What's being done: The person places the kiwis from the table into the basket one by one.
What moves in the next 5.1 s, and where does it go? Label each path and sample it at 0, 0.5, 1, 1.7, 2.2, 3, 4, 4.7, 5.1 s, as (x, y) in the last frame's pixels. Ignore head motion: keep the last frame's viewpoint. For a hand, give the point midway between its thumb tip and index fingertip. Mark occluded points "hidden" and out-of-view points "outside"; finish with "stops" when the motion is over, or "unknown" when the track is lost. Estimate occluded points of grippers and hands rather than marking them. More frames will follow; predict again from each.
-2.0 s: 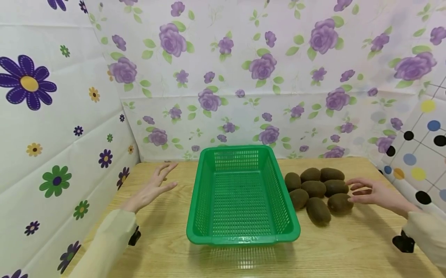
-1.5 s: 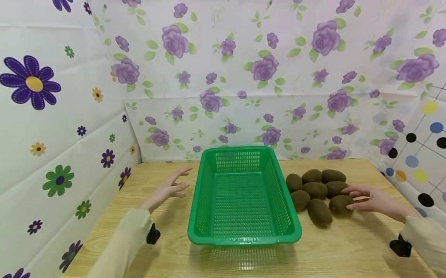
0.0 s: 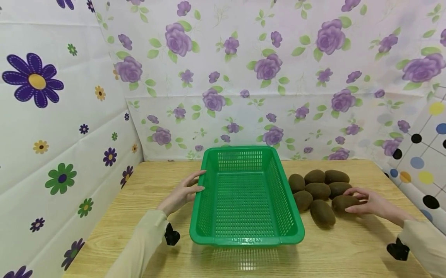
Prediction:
brown kiwi: (346, 204) (345, 194) (331, 181) (282, 163) (245, 171) (223, 200) (221, 220) stops
right hand: (341, 199) (341, 190) (326, 176) (278, 161) (242, 169) (219, 197) (216, 214) (223, 189) (243, 172)

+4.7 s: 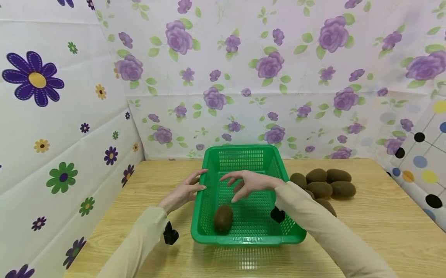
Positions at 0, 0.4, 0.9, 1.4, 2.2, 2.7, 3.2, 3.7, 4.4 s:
right hand: (224, 189) (244, 171) (280, 166) (309, 172) (335, 180) (338, 183) (336, 185) (335, 186) (342, 181)

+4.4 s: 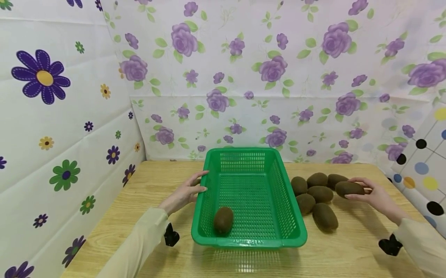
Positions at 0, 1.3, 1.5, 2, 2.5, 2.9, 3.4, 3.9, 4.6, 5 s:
brown kiwi: (350, 189) (304, 168) (294, 166) (267, 166) (242, 175) (231, 183) (229, 191) (225, 198) stops
right hand: (343, 186) (301, 166) (290, 163) (262, 164) (239, 174) (227, 182) (223, 189) (220, 194) (225, 182) (243, 168)

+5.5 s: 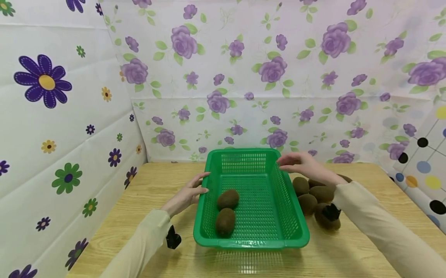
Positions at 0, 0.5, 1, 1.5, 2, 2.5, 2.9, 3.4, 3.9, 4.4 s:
brown kiwi: (322, 194) (322, 194) (322, 194) (322, 194) (321, 194) (322, 194) (322, 194) (323, 193) (328, 187) (320, 177)
right hand: (275, 165) (298, 175) (314, 181) (321, 186) (318, 189) (317, 189) (317, 190) (319, 189) (325, 183) (318, 172)

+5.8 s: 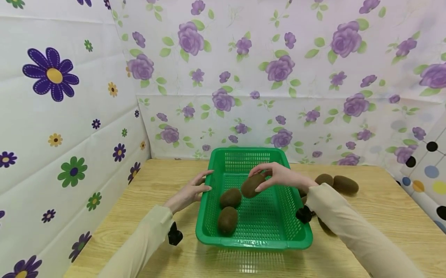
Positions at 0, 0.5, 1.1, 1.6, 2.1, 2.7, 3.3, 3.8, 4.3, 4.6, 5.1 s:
brown kiwi: (254, 185) (244, 205) (244, 222) (244, 225) stops
brown kiwi: (325, 227) (325, 227) (325, 227) (325, 227) (325, 227) (325, 227) (325, 227) (325, 227) (325, 227) (325, 227) (336, 218)
right hand: (250, 181) (240, 202) (240, 217) (240, 221) (241, 215) (260, 178) (289, 174) (310, 182) (326, 195) (329, 200) (328, 206)

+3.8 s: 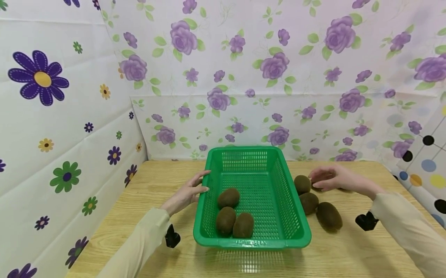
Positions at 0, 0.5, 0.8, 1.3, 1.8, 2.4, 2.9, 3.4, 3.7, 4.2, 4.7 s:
brown kiwi: (329, 216) (329, 216) (329, 216) (333, 218) (332, 218) (331, 220) (328, 197) (311, 181) (295, 174) (266, 169) (245, 180)
right hand: (307, 180) (323, 192) (326, 197) (326, 203) (322, 205) (324, 206) (322, 185) (307, 170) (291, 163) (264, 159) (243, 171)

